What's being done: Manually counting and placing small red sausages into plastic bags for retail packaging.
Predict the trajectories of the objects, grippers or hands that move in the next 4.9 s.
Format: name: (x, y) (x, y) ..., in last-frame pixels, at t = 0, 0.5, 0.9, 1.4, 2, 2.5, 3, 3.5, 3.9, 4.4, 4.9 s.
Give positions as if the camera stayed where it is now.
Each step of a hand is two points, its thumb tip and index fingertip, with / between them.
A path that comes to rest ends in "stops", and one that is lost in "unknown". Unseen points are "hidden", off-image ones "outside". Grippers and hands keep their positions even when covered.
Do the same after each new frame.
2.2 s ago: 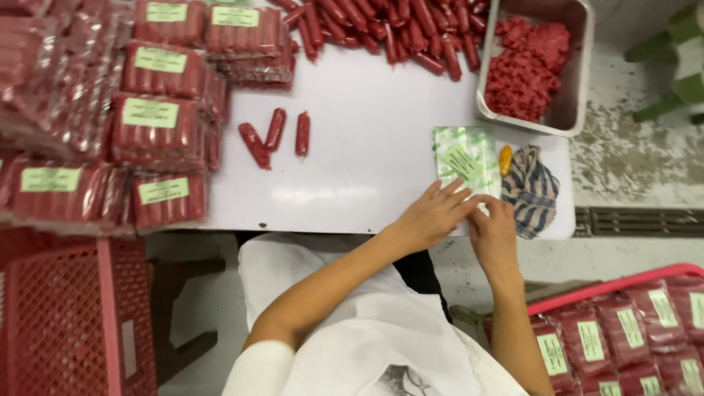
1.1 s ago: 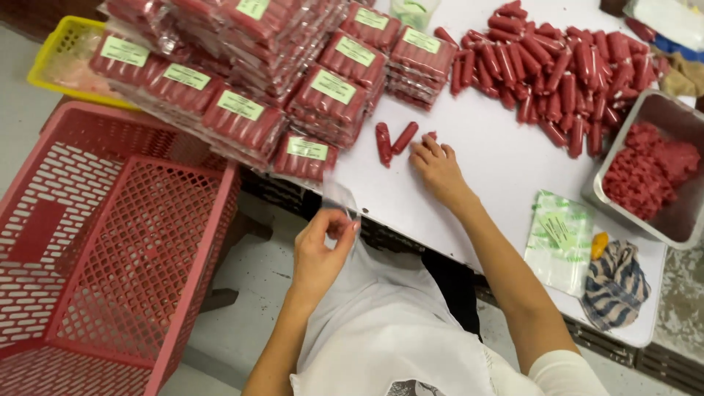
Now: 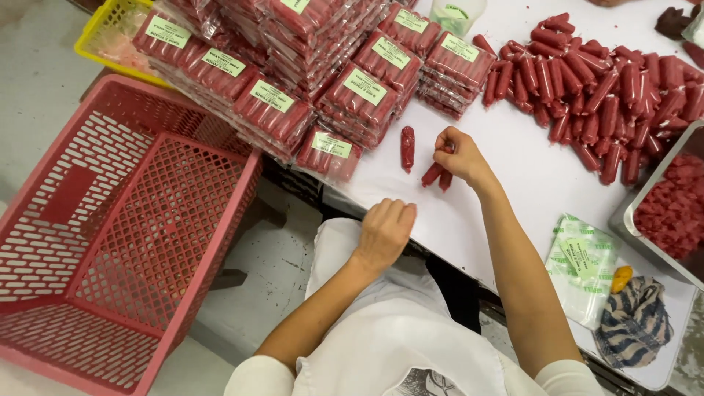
clear plastic bag: (380, 196) (385, 195) (389, 211) (412, 209) (399, 218) (372, 251) (388, 252) (383, 240) (370, 244) (424, 261) (442, 226)
small red sausage: (407, 147) (407, 147) (408, 145) (407, 151) (387, 171) (397, 214) (402, 203) (404, 196) (400, 210) (433, 207) (470, 178)
small red sausage: (435, 169) (418, 155) (421, 163) (426, 173) stops
small red sausage: (447, 174) (431, 159) (434, 166) (439, 175) stops
left hand: (410, 206)/(409, 219) (387, 218)/(393, 217) (384, 202)/(383, 199) (399, 168)/(396, 165) (391, 171)/(389, 172) (373, 202)/(371, 201) (376, 195)/(377, 198) (380, 198)/(380, 201) (384, 216)/(384, 215) (421, 199)/(416, 199) (452, 186)/(454, 183)
right hand: (429, 159)/(432, 150) (414, 140)/(416, 127) (409, 173)/(402, 164) (418, 158)/(399, 139) (422, 165)/(425, 140) (381, 200)/(371, 205) (390, 215)/(397, 195) (414, 198)/(408, 190) (402, 203)/(397, 194) (441, 200)/(440, 188) (459, 177)/(462, 163)

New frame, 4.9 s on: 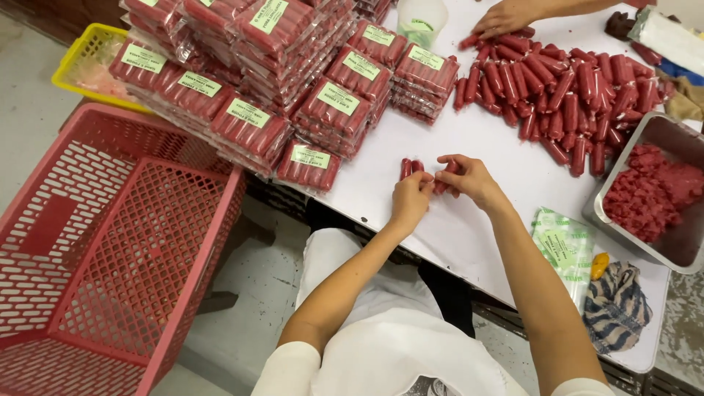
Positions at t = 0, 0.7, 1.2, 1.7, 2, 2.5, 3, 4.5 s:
clear plastic bag: (424, 225) (387, 227) (367, 237) (421, 154) (429, 165) (416, 176) (416, 176) (410, 191)
small red sausage: (447, 177) (416, 178) (417, 193) (452, 213) (469, 231) (448, 244) (446, 235) (411, 209)
small red sausage: (406, 171) (402, 167) (409, 178) (449, 191) (473, 211) (457, 227) (462, 219) (432, 195)
small red sausage: (418, 169) (405, 177) (411, 187) (449, 201) (471, 220) (452, 236) (454, 226) (420, 204)
left hand: (430, 186)/(432, 183) (411, 194)/(398, 170) (405, 205)/(405, 173) (453, 112)/(426, 109) (441, 203)/(430, 193) (413, 214)/(416, 213) (413, 210)/(419, 211) (450, 215)/(453, 208)
right hand: (435, 177)/(437, 163) (407, 171)/(410, 160) (409, 175)/(410, 170) (461, 198)/(461, 194) (488, 225)/(484, 216) (457, 254)/(470, 231) (460, 246)/(475, 228) (440, 234)/(438, 220)

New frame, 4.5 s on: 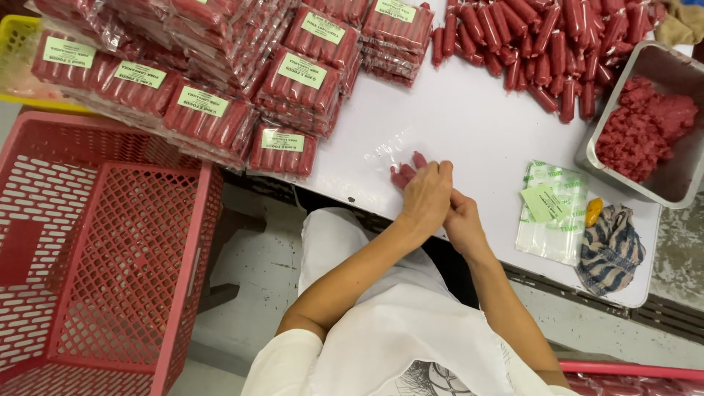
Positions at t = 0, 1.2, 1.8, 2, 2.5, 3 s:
clear plastic bag: (398, 163) (409, 173) (415, 175) (416, 176) (407, 172) (410, 178)
left hand: (444, 184)/(445, 176) (394, 170)/(391, 164) (397, 185)/(397, 172) (393, 190)/(394, 171) (392, 187)/(389, 163) (384, 181)/(384, 163)
right hand: (435, 204)/(432, 189) (426, 180)/(430, 168) (432, 204)/(421, 187) (431, 206)/(419, 186) (425, 185)/(428, 178) (423, 189)/(428, 182)

